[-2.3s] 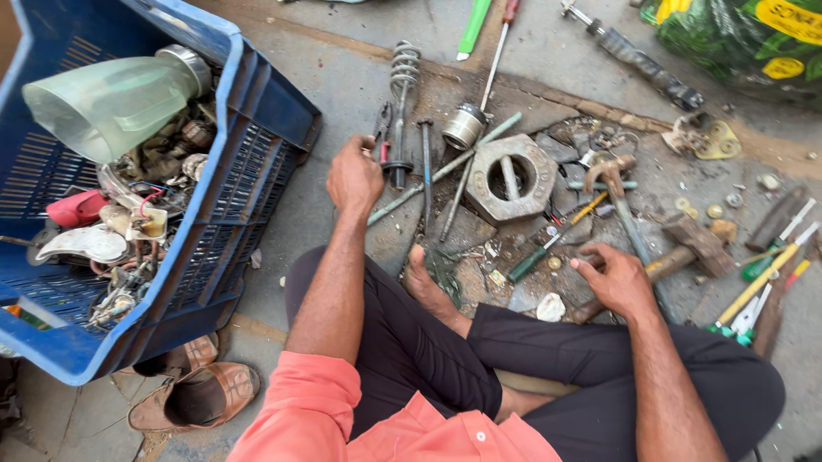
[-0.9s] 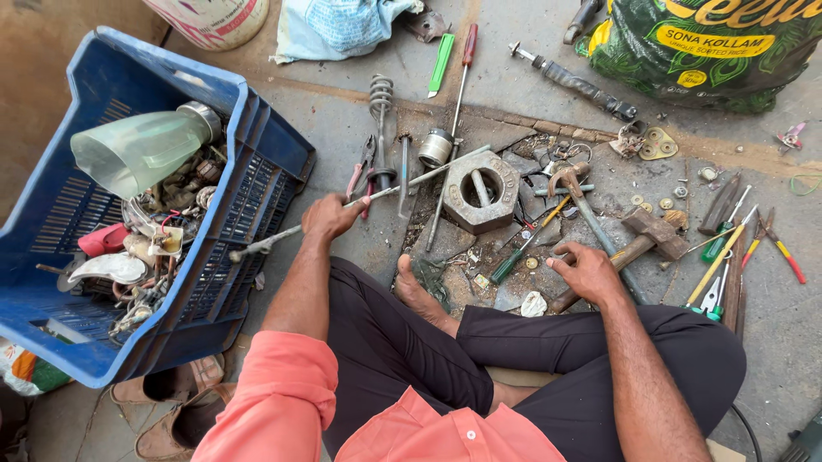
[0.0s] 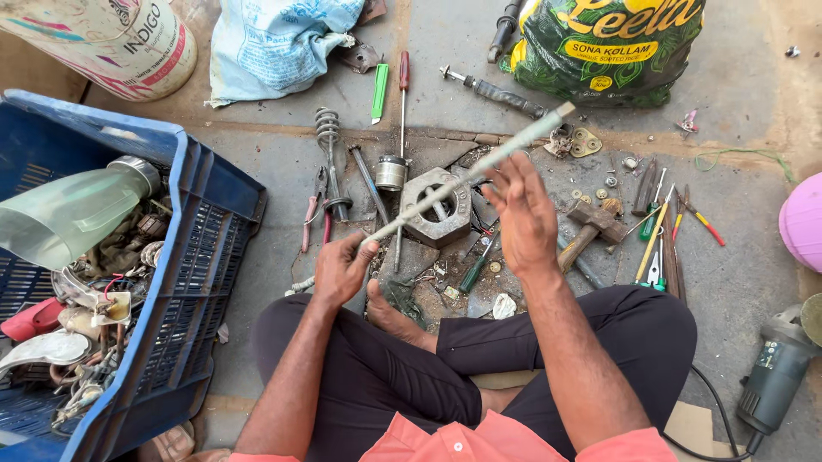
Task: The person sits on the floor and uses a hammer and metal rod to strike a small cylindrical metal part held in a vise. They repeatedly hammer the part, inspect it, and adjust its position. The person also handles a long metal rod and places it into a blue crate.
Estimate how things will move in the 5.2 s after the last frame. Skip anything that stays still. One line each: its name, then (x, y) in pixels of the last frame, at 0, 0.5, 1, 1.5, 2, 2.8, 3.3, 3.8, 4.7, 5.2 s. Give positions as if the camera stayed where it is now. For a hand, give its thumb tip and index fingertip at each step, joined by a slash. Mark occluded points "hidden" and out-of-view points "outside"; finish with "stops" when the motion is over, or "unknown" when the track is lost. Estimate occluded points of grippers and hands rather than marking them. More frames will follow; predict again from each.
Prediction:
long metal rod with knobbed end and thin core: (411, 213) (402, 229) (404, 210) (391, 206) (368, 214) stops
pale grey-green metal tube sleeve: (503, 151) (601, 145) (763, 161) (541, 223) (487, 243) (470, 252) (469, 250) (454, 219) hidden hidden
left hand: (377, 242)/(366, 252) (385, 241)/(371, 251) (373, 233)/(367, 232) (405, 244)/(382, 214) (449, 266)/(434, 262) (452, 261)/(430, 254) (447, 257)/(422, 257) (434, 240)/(422, 243) (346, 265)/(340, 242) (339, 268)/(333, 241)
right hand: (517, 188)/(514, 152) (628, 126)/(623, 115) outside (565, 211)/(575, 203) (486, 254)/(502, 225) (483, 253)/(489, 249) (484, 253)/(495, 253) (469, 236)/(477, 229) unknown

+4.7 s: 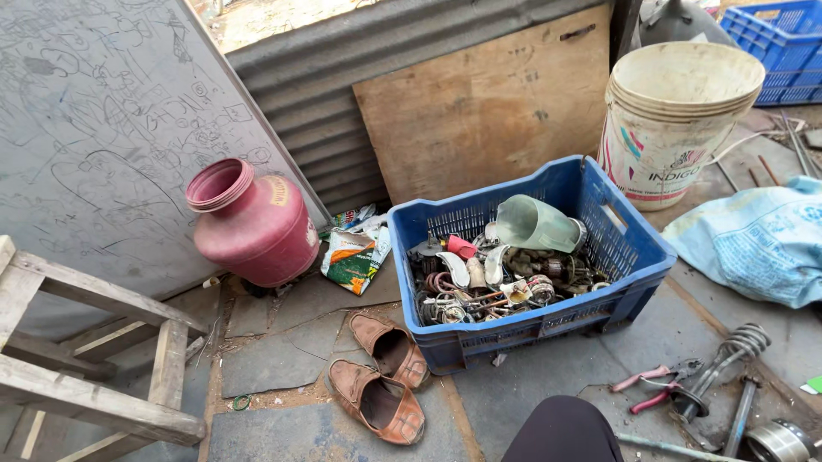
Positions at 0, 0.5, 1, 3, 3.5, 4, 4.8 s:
long metal rod with knobbed end and thin core: (681, 450) (681, 450) (681, 450) hidden hidden hidden outside
left hand: (657, 417)/(671, 395) (643, 409)/(655, 383) (658, 421)/(672, 389) unknown

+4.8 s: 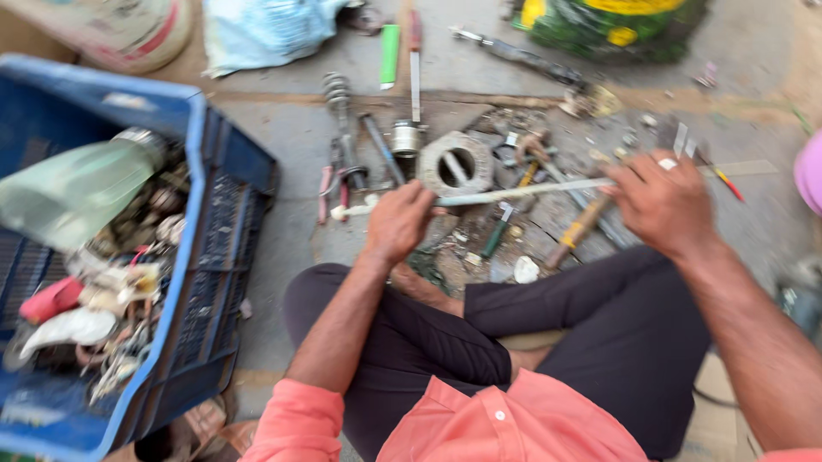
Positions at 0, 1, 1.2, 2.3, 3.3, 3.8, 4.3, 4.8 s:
long metal rod with knobbed end and thin core: (514, 194) (504, 193) (519, 184) (613, 129) (598, 107) (595, 109) (577, 111) (573, 112)
left hand: (444, 212)/(429, 203) (452, 191)/(448, 175) (448, 189)/(451, 172) (491, 225)/(470, 217) (477, 221)/(471, 234) (471, 217)/(482, 236) (480, 223)/(493, 234) (487, 230)/(502, 231)
right hand: (605, 189)/(609, 167) (691, 207)/(687, 202) (711, 195)/(717, 206) (614, 168)/(565, 160) (578, 143)/(542, 142) (551, 150)/(548, 144) (549, 140)/(548, 131) (557, 134)/(553, 126)

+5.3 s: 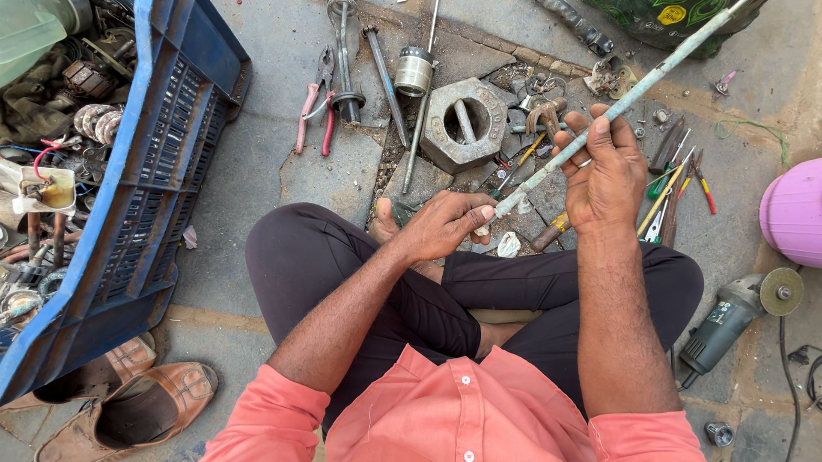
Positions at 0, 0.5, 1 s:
long metal rod with knobbed end and thin core: (629, 99) (633, 111) (606, 110)
left hand: (491, 207)/(498, 207) (495, 209)/(497, 214) (498, 259)/(489, 235)

